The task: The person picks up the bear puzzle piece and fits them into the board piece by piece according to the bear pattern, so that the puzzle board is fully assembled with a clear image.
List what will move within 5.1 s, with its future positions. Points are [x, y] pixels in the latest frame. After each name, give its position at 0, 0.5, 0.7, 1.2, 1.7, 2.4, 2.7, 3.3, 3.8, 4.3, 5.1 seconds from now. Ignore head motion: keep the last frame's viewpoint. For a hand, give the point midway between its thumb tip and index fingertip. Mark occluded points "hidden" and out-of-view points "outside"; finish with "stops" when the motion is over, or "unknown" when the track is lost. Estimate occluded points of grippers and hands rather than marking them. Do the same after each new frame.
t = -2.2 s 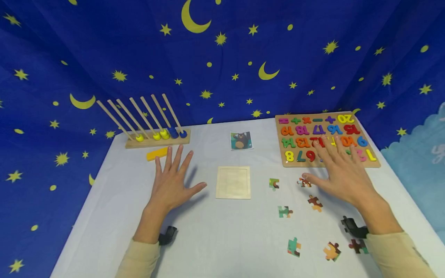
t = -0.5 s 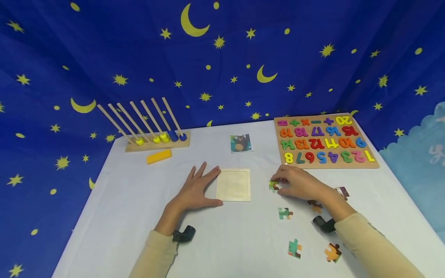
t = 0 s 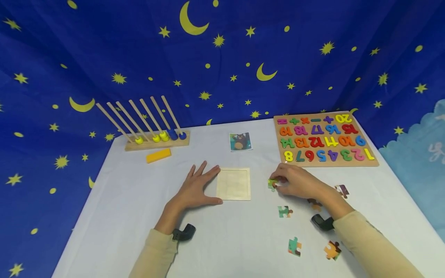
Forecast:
green and brown corner puzzle piece: [273, 185] [266, 180] [262, 179] [252, 178] [245, 176] [234, 176] [231, 175] [226, 175] stops
right hand: [272, 185] [265, 181] [261, 180] [251, 178] [243, 177] [233, 175] [230, 175] [225, 175] [223, 176] [223, 175] [229, 174]

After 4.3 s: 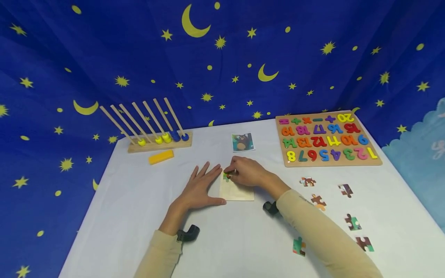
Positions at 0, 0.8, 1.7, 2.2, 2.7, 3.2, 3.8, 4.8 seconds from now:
reddish-brown and white bear face puzzle piece: [307, 181] [307, 181] [307, 181] [307, 181] [307, 181] [308, 182] [305, 180] [284, 173]
right hand: [226, 176] [232, 174] [249, 167] [281, 159] [297, 173] [305, 183] [302, 182] [281, 174]

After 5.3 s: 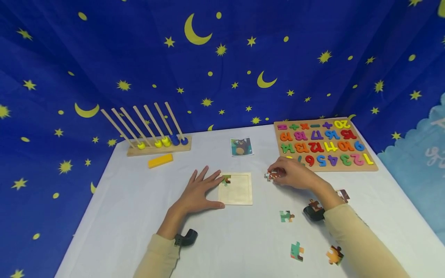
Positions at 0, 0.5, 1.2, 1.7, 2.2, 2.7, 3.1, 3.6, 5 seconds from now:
reddish-brown and white bear face puzzle piece: [272, 176] [259, 176] [249, 175] [244, 176] [237, 178] stops
right hand: [269, 177] [257, 178] [246, 178] [241, 178] [235, 179] [234, 179] [234, 179] [236, 179] [240, 185]

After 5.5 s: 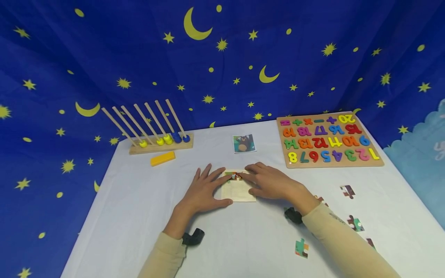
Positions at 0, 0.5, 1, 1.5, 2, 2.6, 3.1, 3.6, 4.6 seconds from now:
dark brown corner puzzle piece: [348, 191] [348, 191] [348, 191] [348, 191] [348, 191] [348, 191] [348, 190] [349, 191] [325, 182]
right hand: [243, 184] [243, 184] [244, 182] [258, 176] [288, 172] [320, 174] [337, 190] [343, 193] [320, 184]

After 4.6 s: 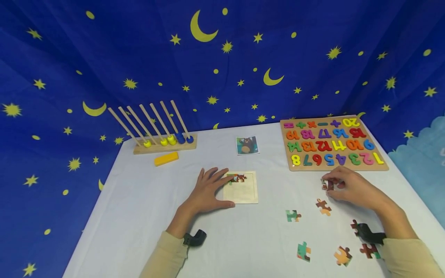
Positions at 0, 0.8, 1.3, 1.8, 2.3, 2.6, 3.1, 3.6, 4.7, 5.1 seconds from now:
dark brown corner puzzle piece: [328, 185] [302, 178] [291, 174] [279, 175] [273, 174] [268, 175] [260, 176] [252, 177] stops
right hand: [323, 187] [297, 179] [287, 176] [275, 177] [269, 177] [263, 177] [256, 179] [249, 180] stops

